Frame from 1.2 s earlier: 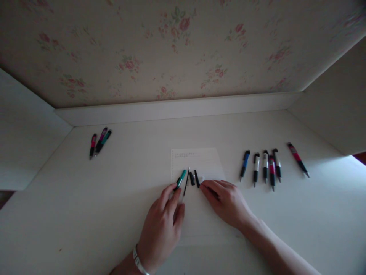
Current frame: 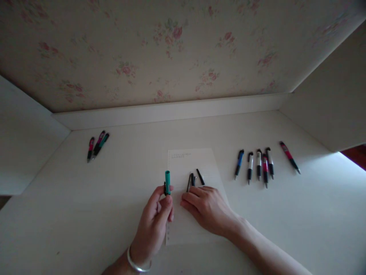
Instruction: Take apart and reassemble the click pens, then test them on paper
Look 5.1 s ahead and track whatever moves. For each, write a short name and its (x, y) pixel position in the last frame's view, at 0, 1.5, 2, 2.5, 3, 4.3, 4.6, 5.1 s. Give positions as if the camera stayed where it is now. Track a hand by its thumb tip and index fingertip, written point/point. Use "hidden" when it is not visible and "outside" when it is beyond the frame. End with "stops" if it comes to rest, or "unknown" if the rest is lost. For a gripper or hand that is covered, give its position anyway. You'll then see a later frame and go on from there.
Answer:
teal pen barrel: (168, 184) (176, 186) (175, 189) (169, 179) stops
thin ink refill: (189, 183) (189, 185) (189, 190) (189, 190) (189, 190) (165, 181) (164, 184) (164, 187)
left hand: (169, 195)/(172, 189) (180, 202)/(180, 197) (179, 200)/(181, 200) (169, 195)/(170, 183) (186, 203)/(188, 196) (181, 192)/(190, 187) (184, 193)/(191, 188) (183, 195)/(192, 189)
right hand: (182, 203)/(186, 205) (194, 190)/(196, 197) (202, 187)/(201, 192) (208, 181)/(202, 175) (207, 183)/(201, 185) (198, 190)/(196, 190) (195, 193)/(193, 193) (193, 196)/(191, 194)

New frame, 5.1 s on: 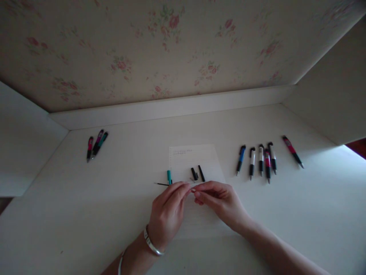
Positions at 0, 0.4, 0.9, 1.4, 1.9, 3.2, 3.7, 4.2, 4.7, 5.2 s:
teal pen barrel: (169, 178) (169, 178) (169, 178) (172, 176) (201, 199) (200, 199) (200, 200) (199, 206) (192, 207) (185, 209)
thin ink refill: (165, 185) (173, 182) (180, 181) (209, 157) (222, 161) (214, 175) (213, 182) (208, 181) (203, 188) (185, 182)
left hand: (184, 192)/(193, 187) (186, 199)/(197, 192) (191, 205)/(206, 206) (171, 180)/(172, 172) (197, 198)/(207, 205) (198, 196)/(205, 205) (198, 197)/(206, 208) (200, 197)/(207, 208) (197, 197)/(203, 203) (187, 188)/(189, 201)
right hand: (194, 193)/(192, 192) (191, 200)/(187, 199) (197, 195)/(190, 194) (210, 174)/(211, 187) (209, 179)/(209, 174) (204, 187)/(196, 192) (207, 188)/(199, 185) (204, 183)/(198, 195) (200, 195)/(187, 197) (191, 190)/(186, 182)

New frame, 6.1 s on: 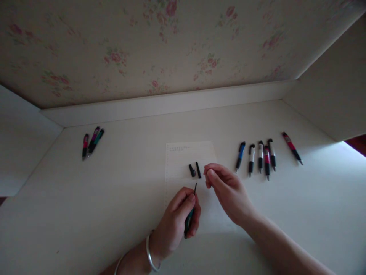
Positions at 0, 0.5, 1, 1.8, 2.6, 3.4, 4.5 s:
black rubber grip sleeve: (192, 170) (192, 170) (192, 170) (192, 170) (192, 170) (197, 172) (200, 185)
small metal spring: (205, 173) (201, 178) (199, 184) (199, 189) (191, 184) (192, 186) hidden
left hand: (194, 193)/(197, 206) (197, 195)/(198, 208) (197, 195)/(198, 209) (196, 193)/(199, 208) (190, 190)/(191, 201) (190, 190)/(193, 199) (195, 194)/(199, 204)
right hand: (207, 172)/(202, 170) (204, 175)/(200, 172) (200, 181)/(196, 173) (198, 196)/(195, 182) (196, 182)/(188, 170) (203, 177)/(192, 170) (204, 181)/(199, 173)

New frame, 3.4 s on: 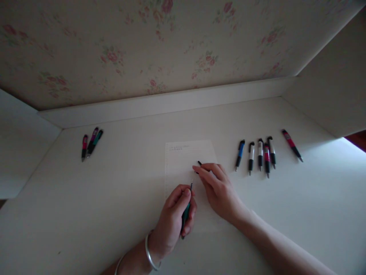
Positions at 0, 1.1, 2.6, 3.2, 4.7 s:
black rubber grip sleeve: (197, 171) (200, 184) (206, 173) (201, 172) (201, 172)
black pen front tube: (200, 163) (200, 163) (200, 163) (204, 167) (201, 180)
small metal spring: (192, 185) hidden (197, 189) (197, 190) hidden
left hand: (189, 189)/(193, 198) (195, 193)/(200, 202) (192, 193)/(197, 205) (193, 195)/(200, 199) (196, 194)/(201, 205)
right hand: (203, 176)/(192, 169) (203, 180)/(199, 171) (203, 173)/(200, 171) (208, 168)/(201, 166) (202, 182)/(199, 177)

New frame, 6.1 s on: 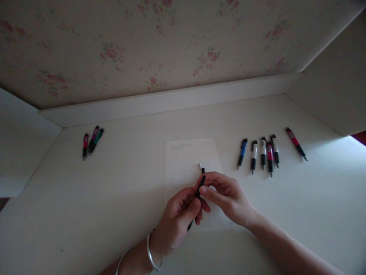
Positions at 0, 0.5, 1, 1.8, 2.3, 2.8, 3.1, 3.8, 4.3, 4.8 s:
teal pen barrel: (192, 217) (190, 217) (187, 201) hidden hidden hidden hidden hidden hidden hidden
left hand: (201, 197)/(207, 196) (198, 196)/(206, 199) (198, 194)/(203, 202) (200, 196)/(206, 203) (200, 196)/(206, 207) (201, 197)/(206, 206) (200, 195)/(206, 204) (199, 196)/(204, 205) (198, 196)/(203, 207) (200, 197)/(204, 211)
right hand: (201, 188)/(199, 192) (200, 191)/(200, 196) (202, 192)/(193, 182) (204, 187)/(200, 190) (200, 189)/(206, 196) (201, 193)/(207, 194) (201, 190)/(205, 199) (201, 191)/(201, 200) (201, 192)/(195, 192) (201, 193)/(201, 204)

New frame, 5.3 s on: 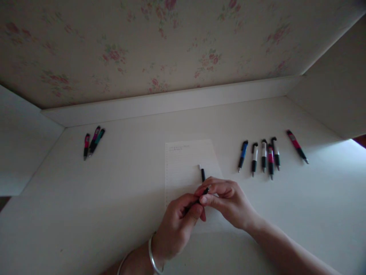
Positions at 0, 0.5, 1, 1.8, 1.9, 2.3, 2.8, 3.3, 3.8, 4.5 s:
teal pen barrel: (190, 208) (187, 212) (187, 214) hidden hidden hidden (191, 215) stops
black rubber grip sleeve: (203, 175) (203, 175) (205, 176) (212, 172) (208, 177) (200, 189) (198, 193) stops
black pen front tube: (204, 193) (193, 186) (196, 190) (201, 192) (201, 192) hidden hidden hidden hidden hidden
silver pen tip cone: (199, 167) (199, 167) (199, 167) (199, 167) (199, 167) (199, 167) (199, 167) hidden hidden (206, 177)
left hand: (204, 203)/(205, 216) (190, 192)/(196, 191) (193, 193)/(197, 202) (200, 196)/(205, 203) (200, 195)/(205, 203) (198, 193)/(204, 202) stops
right hand: (199, 197)/(202, 210) (207, 173)/(201, 163) (204, 177)/(199, 171) (217, 171)/(216, 162) (213, 175)/(212, 164) (201, 191)/(198, 170) (204, 177)/(197, 165) (206, 182)/(191, 173) (208, 181)/(192, 176) (210, 175)/(208, 171)

